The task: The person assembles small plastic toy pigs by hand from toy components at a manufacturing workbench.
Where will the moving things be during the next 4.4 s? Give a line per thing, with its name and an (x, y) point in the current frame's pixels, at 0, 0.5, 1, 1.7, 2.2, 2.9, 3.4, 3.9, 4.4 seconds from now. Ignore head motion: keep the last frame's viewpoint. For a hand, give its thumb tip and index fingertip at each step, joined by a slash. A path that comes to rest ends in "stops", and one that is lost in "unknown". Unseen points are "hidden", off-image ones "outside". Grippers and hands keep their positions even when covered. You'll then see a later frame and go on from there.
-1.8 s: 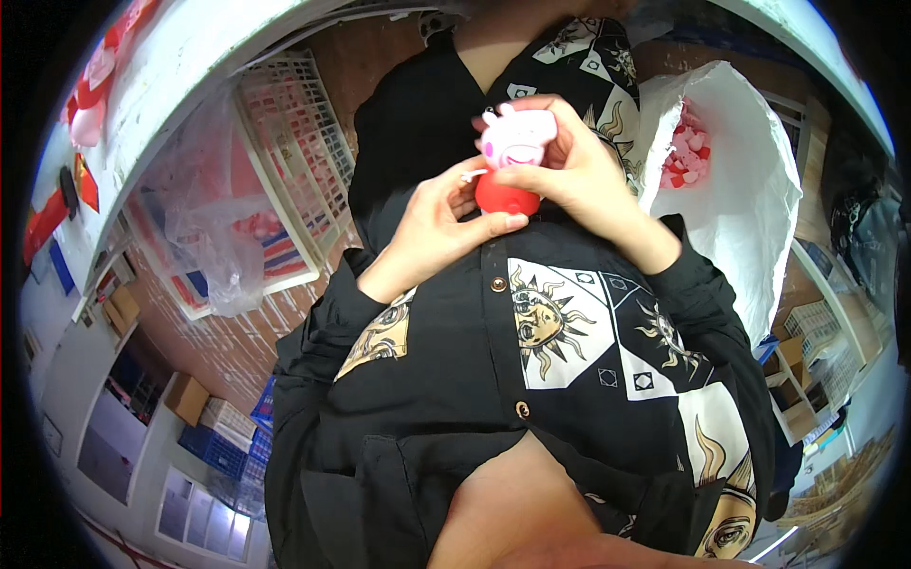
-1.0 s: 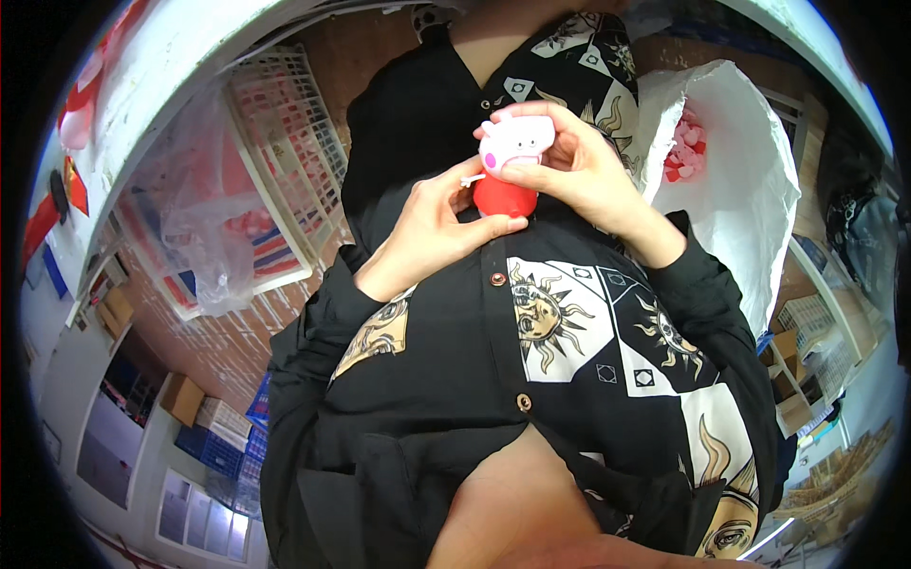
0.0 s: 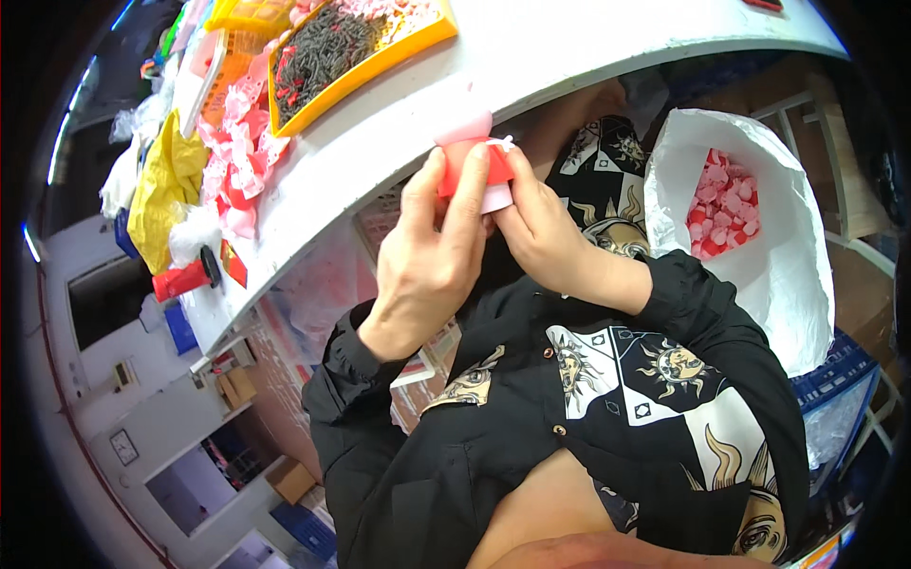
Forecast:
pink and red toy pig: (481, 164) (493, 164) (503, 187) (501, 181) (492, 181) (479, 191) (495, 178) (507, 171) (521, 157)
pink and red pig front shell: (467, 154) (482, 151) (456, 168) (342, 57) hidden hidden (340, 58) (340, 58) (352, 34)
left hand: (451, 208)/(481, 154) (487, 217)/(514, 165) (442, 218)/(488, 169) (333, 115)/(342, 70) (471, 220)/(465, 187) (480, 232)/(471, 211) (434, 206)/(426, 187) (332, 95)/(303, 80) (377, 39)/(327, 46)
right hand: (486, 208)/(487, 145) (498, 200)/(481, 156) (503, 221)/(484, 178) (512, 235)/(490, 193) (503, 228)/(483, 190) (522, 209)/(463, 202) (533, 197)/(473, 180) (543, 196)/(478, 170) (555, 188)/(490, 152)

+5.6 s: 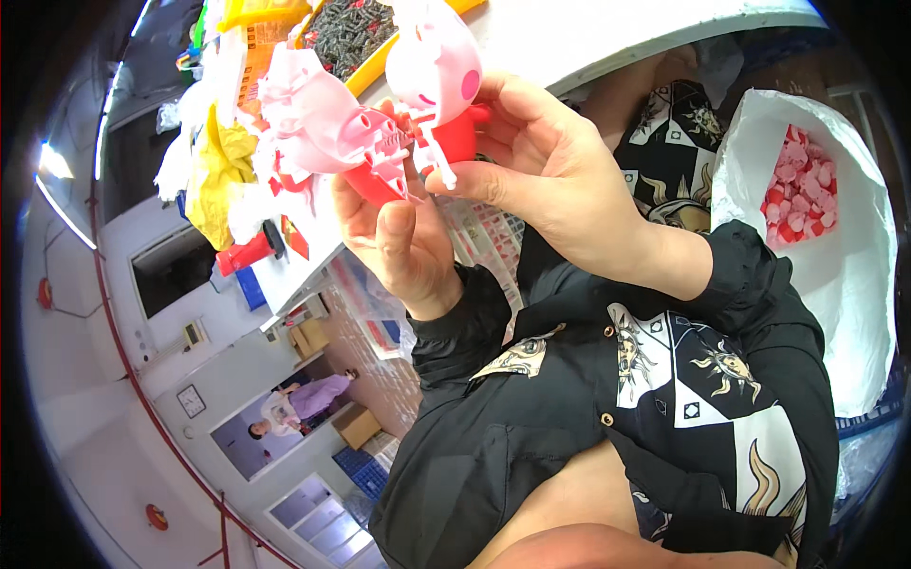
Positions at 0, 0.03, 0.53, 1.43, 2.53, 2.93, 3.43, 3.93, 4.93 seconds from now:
pink and red toy pig: (441, 94) (441, 93) (439, 93) (464, 73) (504, 72) (520, 119) (603, 286) (603, 310) (615, 247)
pink and red pig front shell: (342, 135) (342, 134) (355, 122) (407, 87) hidden hidden hidden hidden hidden
left hand: (390, 212)/(334, 135) (392, 209)/(335, 133) (408, 200)/(345, 130) (428, 167)/(395, 103) (507, 167)/(413, 81) (534, 165)/(462, 114) (607, 318)/(592, 263) (607, 336)/(600, 290) (622, 275)/(619, 233)
right hand: (444, 185)/(434, 82) (444, 184)/(434, 82) (447, 179)/(436, 82) (469, 157)/(464, 65) (523, 128)/(511, 45) (519, 168)/(513, 93) (628, 304)/(606, 253) (625, 322)/(616, 291) (617, 191)/(589, 196)

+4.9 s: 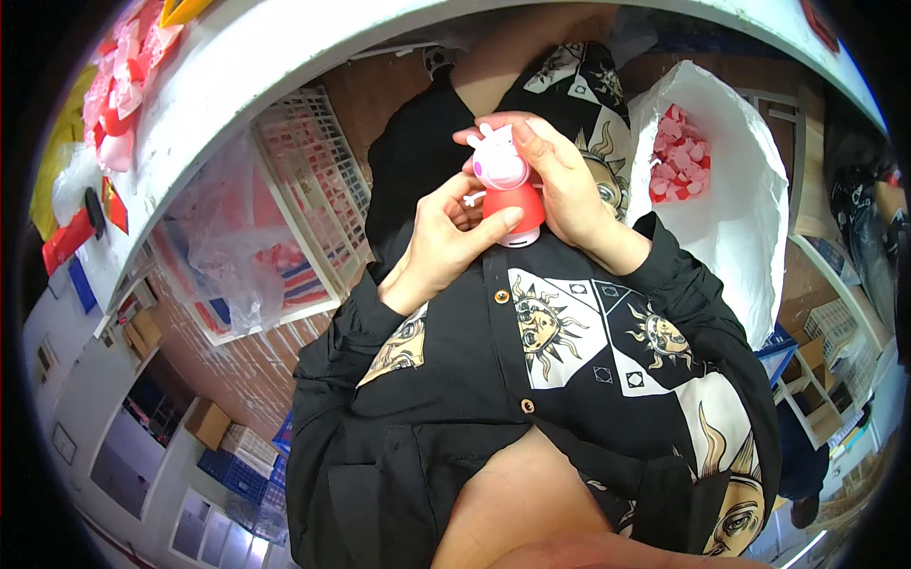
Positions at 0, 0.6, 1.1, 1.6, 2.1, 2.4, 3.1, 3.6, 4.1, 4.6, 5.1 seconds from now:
pink and red toy pig: (507, 185) (474, 213) (472, 252) (478, 271) (474, 270) (468, 260) (475, 269) (465, 253) (462, 166) (479, 125) (509, 14)
left hand: (514, 217)/(506, 172) (450, 217)/(456, 181) (468, 282)/(457, 243) (469, 295)/(462, 264) (469, 293)/(459, 259) (460, 286)/(456, 241) (474, 288)/(463, 249) (462, 274)/(454, 230) (426, 162)/(435, 126) (447, 112)/(449, 83) (512, 101)/(457, 24)
right hand: (525, 122)/(480, 126) (485, 218)/(474, 187) (493, 281)/(465, 220) (500, 295)/(475, 240) (500, 293)/(476, 239) (502, 281)/(486, 228) (496, 293)/(483, 236) (494, 277)/(488, 227) (503, 187)/(482, 153) (491, 156)/(484, 116) (558, 53)/outside

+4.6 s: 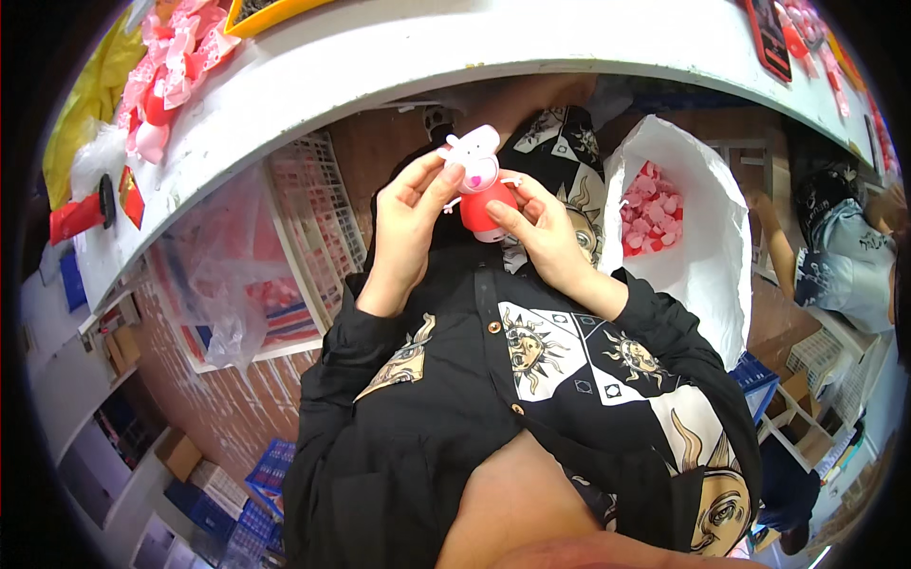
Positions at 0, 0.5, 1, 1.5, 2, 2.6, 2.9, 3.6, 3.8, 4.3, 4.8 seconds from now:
pink and red toy pig: (480, 184) (513, 99) (490, 52) (475, 46) hidden hidden hidden hidden hidden hidden hidden
left hand: (456, 171)/(458, 148) (511, 162)/(478, 104) (477, 104)/(461, 61) (454, 92)/(441, 58) (358, 72)/(360, 25) (503, 183)/(503, 160) (483, 154)/(492, 150) stops
right hand: (489, 209)/(483, 177) (543, 128)/(514, 79) (499, 90)/(493, 44) (498, 83)/(481, 41) unknown

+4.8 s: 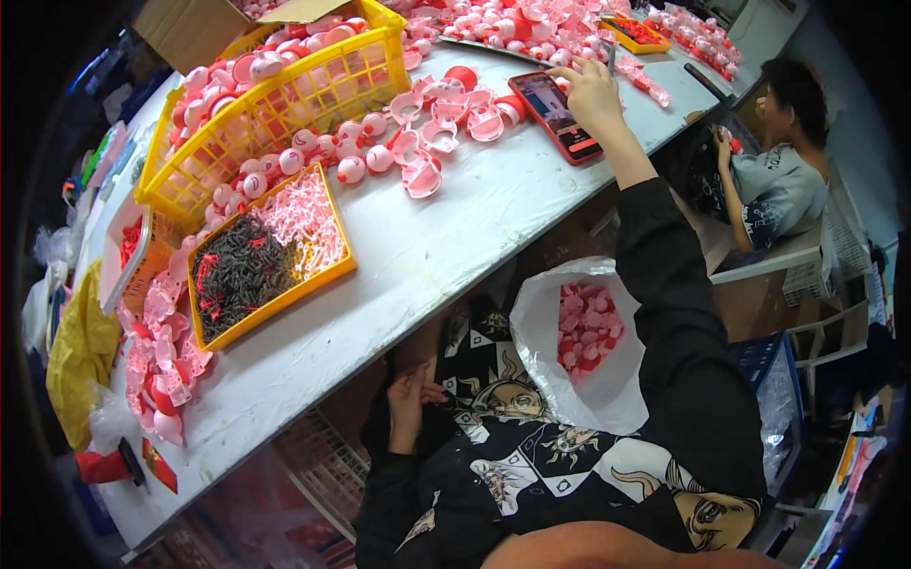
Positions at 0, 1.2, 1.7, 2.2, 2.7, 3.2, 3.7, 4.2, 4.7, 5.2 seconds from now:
left hand: (420, 369)/(429, 366) (420, 370)/(429, 366) (420, 371)/(428, 367) (423, 373)/(430, 370) (334, 511)/(656, 396) (378, 537)/(720, 468) (379, 552)/(692, 435) (636, 473)/(699, 369) (670, 443)/(652, 442) (583, 409)/(584, 404)
right hand: (571, 82)/(551, 68) (592, 111)/(580, 104) (593, 108)/(584, 96) (590, 109)/(579, 98) (582, 107)/(571, 94) (593, 111)/(584, 96) unknown

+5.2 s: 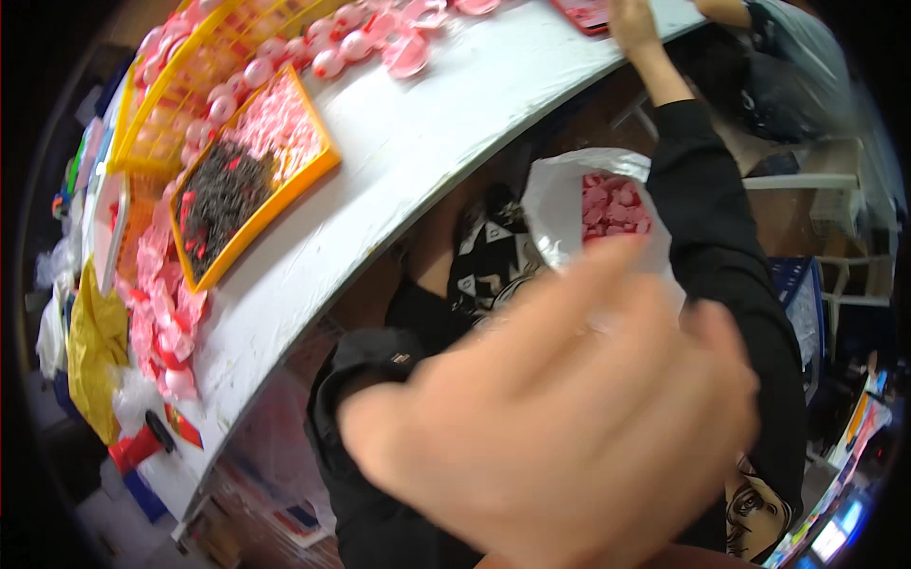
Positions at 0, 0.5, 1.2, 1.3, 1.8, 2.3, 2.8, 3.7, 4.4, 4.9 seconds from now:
left hand: (613, 338)/(617, 333) (575, 374)/(583, 364) (518, 273)/(497, 290) (507, 260)/(489, 277) (484, 241)/(475, 259) stops

